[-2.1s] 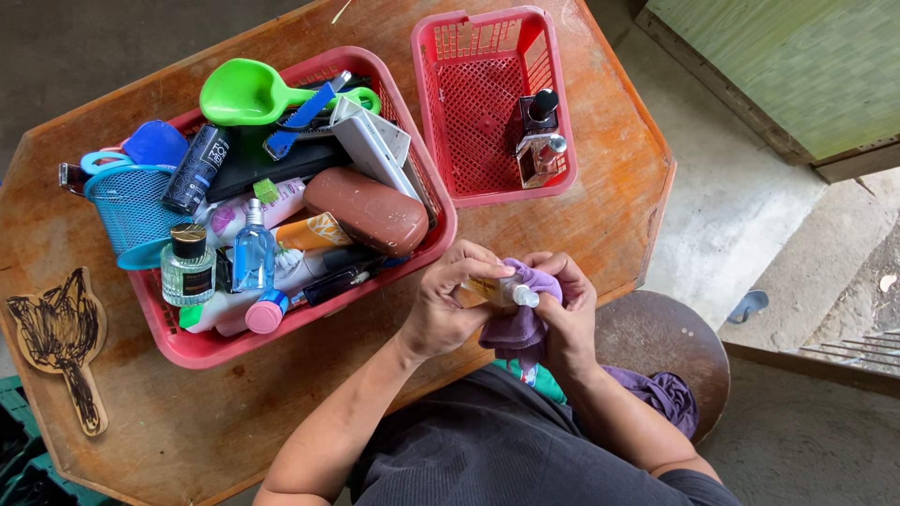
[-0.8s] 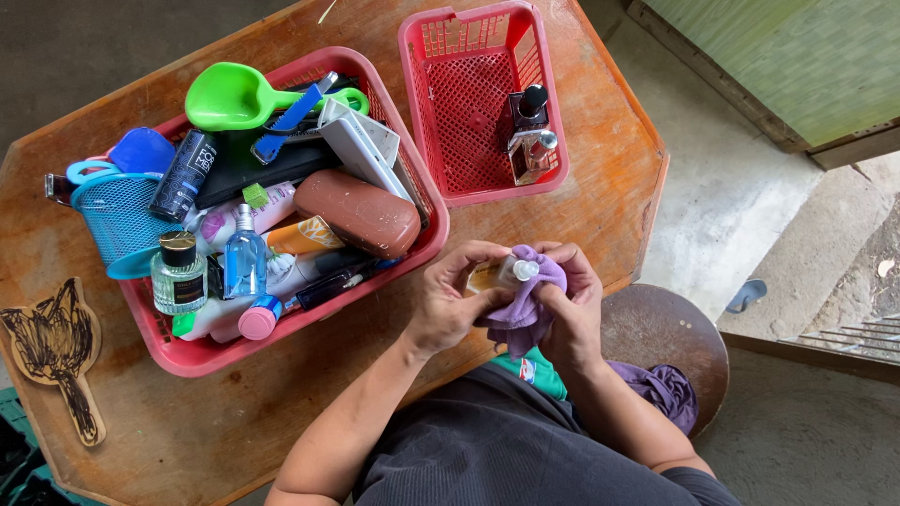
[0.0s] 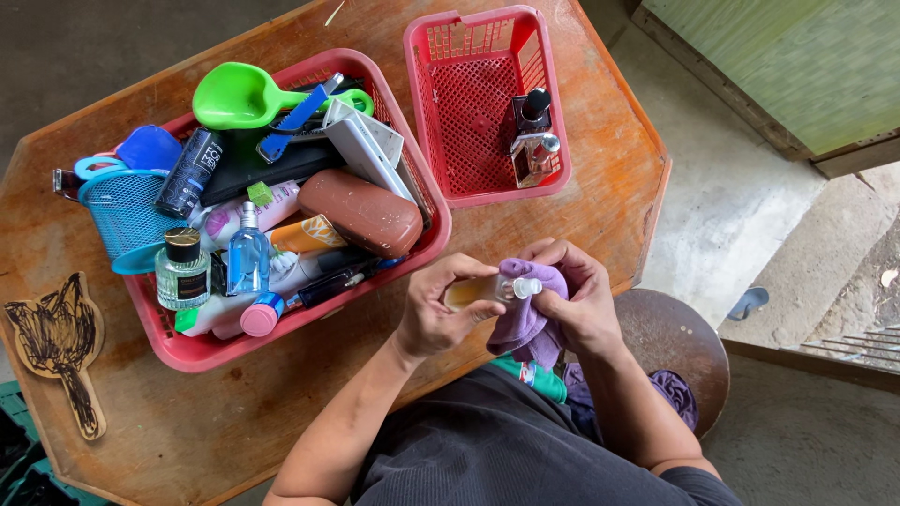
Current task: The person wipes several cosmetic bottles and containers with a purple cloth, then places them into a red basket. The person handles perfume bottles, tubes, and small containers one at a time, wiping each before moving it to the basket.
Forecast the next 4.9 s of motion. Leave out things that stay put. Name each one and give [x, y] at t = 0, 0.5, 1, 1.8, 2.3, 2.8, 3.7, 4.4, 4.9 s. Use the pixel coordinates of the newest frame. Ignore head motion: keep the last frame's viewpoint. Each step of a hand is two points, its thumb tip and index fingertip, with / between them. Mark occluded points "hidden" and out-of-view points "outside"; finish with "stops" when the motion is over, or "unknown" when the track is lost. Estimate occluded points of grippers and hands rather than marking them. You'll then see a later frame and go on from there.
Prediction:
purple cloth: [527, 318] [524, 325] [528, 276] [557, 292] [602, 237] [587, 233] [541, 250] [481, 283] [488, 272]
slim clear perfume bottle with white sprayer: [487, 291] [499, 312] [507, 263] [527, 230] [574, 249] [497, 130] [523, 176] stops
blue spray bottle: [249, 256] [249, 256] [249, 256] [249, 256] [249, 256] [249, 256] [249, 256] [237, 257] [370, 259]
left hand: [502, 310]/[494, 273] [481, 323]/[465, 285] [494, 279]/[492, 244] [502, 181]/[528, 193] [591, 264]/[580, 233] [520, 145]/[501, 119] [515, 203]/[492, 139] [274, 283]/[220, 246] [363, 277]/[365, 223]
right hand: [532, 295]/[529, 275] [515, 307]/[505, 288] [524, 245]/[513, 232] [568, 286]/[579, 258] [616, 230]/[620, 199] [620, 216]/[620, 191] [551, 237]/[559, 220] [497, 248]/[498, 254] [531, 241]/[513, 229]

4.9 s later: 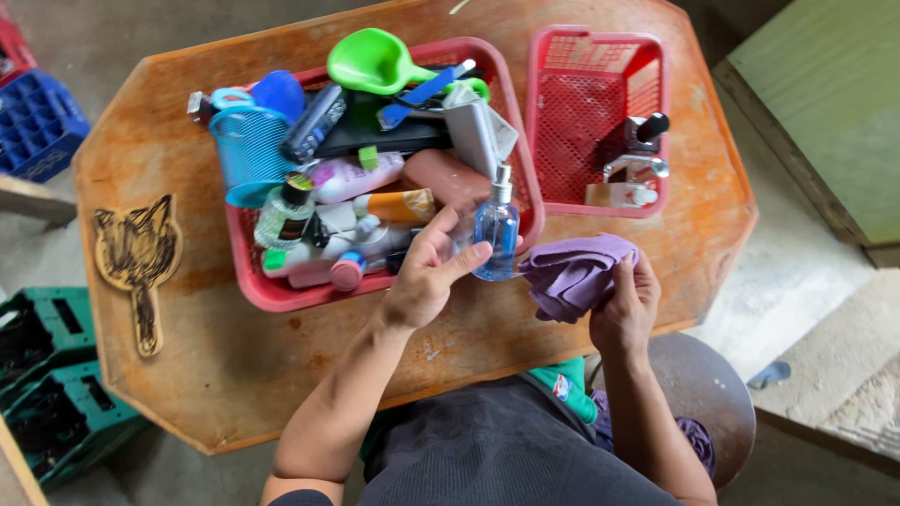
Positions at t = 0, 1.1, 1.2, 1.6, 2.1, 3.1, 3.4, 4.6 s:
purple cloth: [574, 275] [655, 281] [664, 279] [658, 281] [612, 272] [602, 269] [602, 269] [564, 272]
slim clear perfume bottle with white sprayer: [619, 195] [619, 195] [619, 195] [619, 195] [619, 195] [627, 164] [626, 171] [625, 180]
blue spray bottle: [496, 233] [599, 301] [601, 303] [605, 283] [631, 202] hidden hidden [581, 182]
left hand: [488, 249]/[497, 198] [606, 297]/[622, 286] [606, 296]/[623, 286] [607, 272]/[625, 257] [641, 218]/[651, 180] [639, 187]/[638, 146] [633, 193]/[631, 153] [414, 286]/[394, 246]
right hand: [627, 255]/[609, 240] [672, 260]/[654, 239] [690, 261]/[666, 238] [694, 262]/[681, 230] [633, 271]/[652, 239] [627, 267]/[639, 239] [626, 268]/[638, 240] [588, 261]/[596, 235]

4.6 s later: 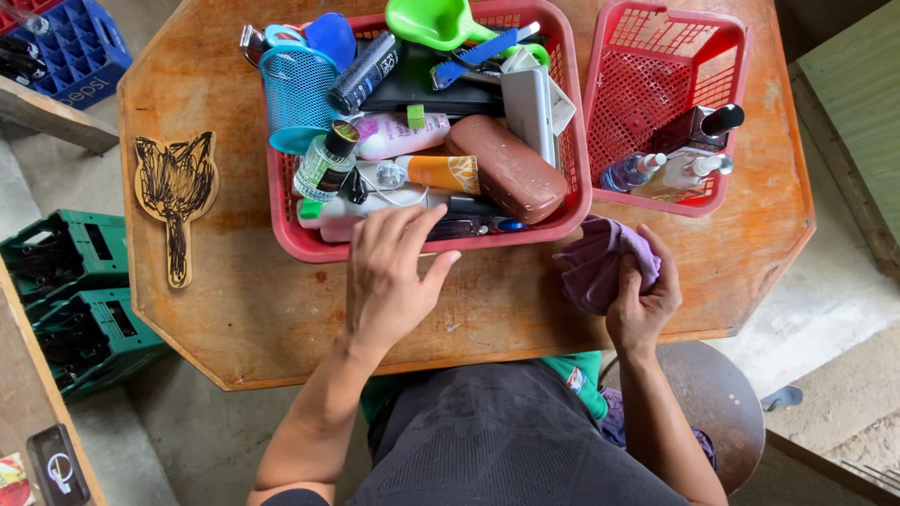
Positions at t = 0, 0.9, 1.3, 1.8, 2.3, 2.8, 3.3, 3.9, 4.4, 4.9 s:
purple cloth: [602, 263] [610, 261] [653, 272] [647, 291] [722, 302] [801, 331] [689, 280] [580, 275] [567, 276] [562, 275]
dark square perfume bottle: [456, 228] [477, 215] [571, 246] [630, 267] [709, 261] [764, 260] [732, 258] stops
small blue container with pink cap: [383, 228] [383, 228] [383, 228] [383, 228] [383, 228] [383, 228] [383, 228] [383, 228] [368, 228] [497, 280]
left hand: [450, 257]/[436, 213] [450, 204]/[453, 176] [555, 262]/[557, 209] [653, 284]/[636, 219] [713, 273]/[740, 235] [753, 294]/[787, 249] [653, 301]/[663, 268] [359, 208]/[360, 194] [365, 236]/[356, 208] [495, 302]/[500, 262]
right hand: [630, 255]/[642, 229] [636, 258]/[649, 231] [716, 280]/[700, 232] [674, 279]/[664, 257] [748, 306]/[778, 293] [830, 342]/[876, 336] [691, 284]/[740, 265] [587, 274]/[603, 242] [575, 270]/[592, 241] [581, 295]/[602, 250]

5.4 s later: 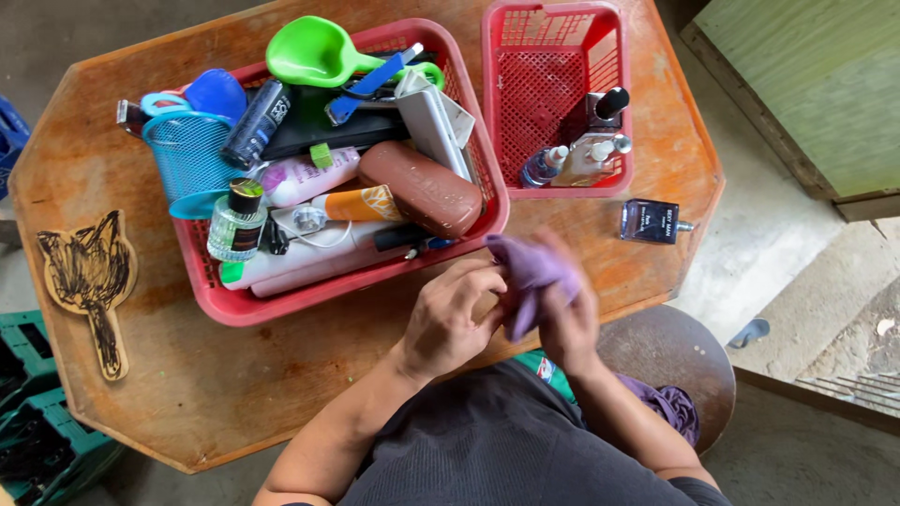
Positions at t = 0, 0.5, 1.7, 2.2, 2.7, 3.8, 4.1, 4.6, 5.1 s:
purple cloth: [533, 280] [574, 258] [564, 264] [528, 266] [546, 264] [576, 259] [607, 245] [624, 261] [605, 276]
small blue container with pink cap: [484, 252] [543, 200] [551, 133] stops
round glass perfume bottle with dark gold cap: [238, 222] [238, 222] [238, 222] [244, 223] [312, 238] [537, 276] [561, 270] [571, 252] [578, 239]
left hand: [507, 305]/[500, 283] [544, 220]/[556, 165] [466, 148]/[498, 86] [248, 236]/[194, 201] [284, 268]/[297, 217] [560, 294]/[557, 239] [575, 265]/[584, 257] [555, 225]/[596, 237] [570, 226]/[600, 236]
right hand: [534, 287]/[535, 241] [588, 243]/[592, 215] [578, 251]/[585, 226] [533, 256]/[534, 228] [565, 250]/[578, 237] [591, 254]/[587, 229] [606, 241]/[614, 208] [642, 269]/[642, 240] [623, 302]/[641, 254]

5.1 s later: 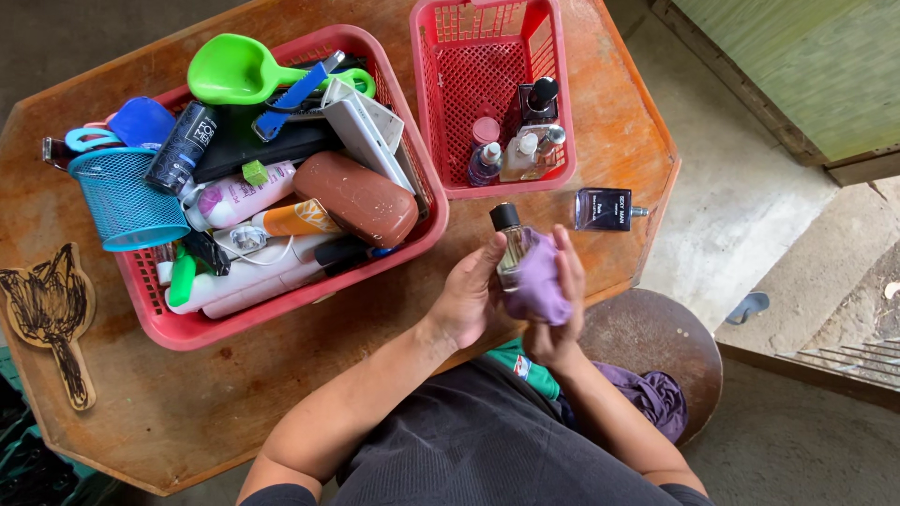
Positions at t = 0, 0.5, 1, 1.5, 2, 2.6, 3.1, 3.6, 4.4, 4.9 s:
purple cloth: [539, 282] [528, 259] [529, 258] [528, 254] [490, 268] [483, 275] [473, 267] [527, 288] [553, 275] [541, 271]
round glass perfume bottle with dark gold cap: [513, 246] [471, 112] [491, 97] [491, 106] stops
orange tube with white cap: [297, 219] [297, 219] [297, 219] [297, 219] [297, 219] [300, 236] [436, 296] [518, 246] [528, 246] [475, 178]
left hand: [495, 236]/[532, 242] [472, 148]/[468, 89] [479, 113]/[488, 83] [433, 111]/[480, 56] [181, 239]/[159, 196] [285, 245]/[270, 225] [447, 295]/[436, 277] [494, 258]/[490, 233] [510, 241]/[536, 234] [485, 183]/[475, 164]
right hand: [557, 308]/[573, 258] [547, 256]/[553, 224] [547, 257]/[554, 224] [546, 251]/[551, 220] [514, 274]/[523, 227] [515, 279]/[523, 230] [474, 257]/[496, 215] [528, 301]/[526, 272] [560, 264]/[554, 250] [549, 281]/[546, 254]

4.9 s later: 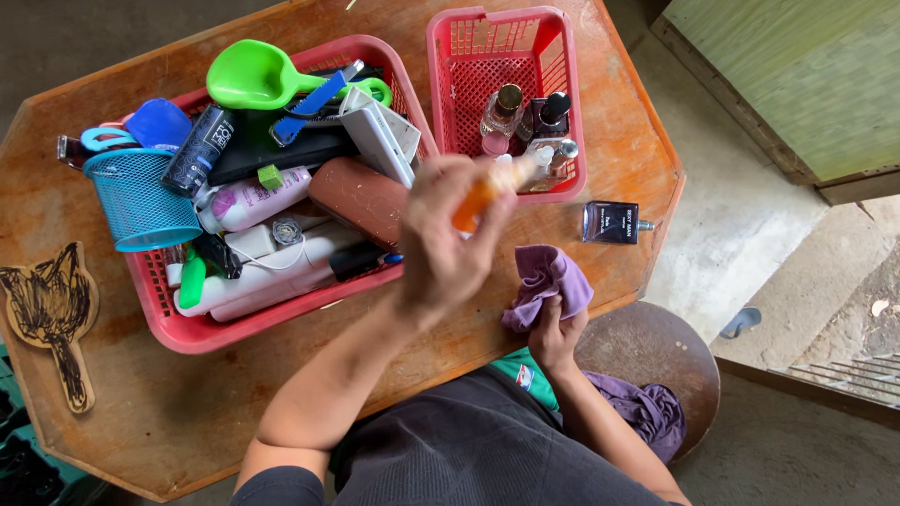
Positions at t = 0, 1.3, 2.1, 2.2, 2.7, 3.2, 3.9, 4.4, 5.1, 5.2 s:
purple cloth: [547, 284] [533, 281] [525, 277] [523, 277] [512, 279] [508, 279] [503, 280] [502, 284] [500, 301] [503, 300]
orange tube with white cap: [488, 191] [457, 180] stops
slim black tube: [354, 257] [354, 257] [354, 257] [354, 257] [354, 257] [354, 263] [343, 263] [340, 274] hidden hidden
left hand: [501, 196]/[491, 178] [460, 211]/[438, 197] [338, 283]/[330, 260] [339, 282]/[329, 260] [329, 279]/[313, 249] [318, 285]/[304, 266] [321, 282]/[305, 262] [318, 284]/[293, 242] [465, 339]/[484, 298] [469, 328]/[478, 281]
right hand: [555, 294]/[551, 267] [536, 285]/[541, 262] [524, 279]/[531, 261] [523, 279]/[530, 260] [511, 281]/[519, 260] [506, 281]/[513, 259] [501, 283]/[515, 258] [502, 286]/[512, 266] [517, 280]/[501, 258] [515, 294]/[503, 266]

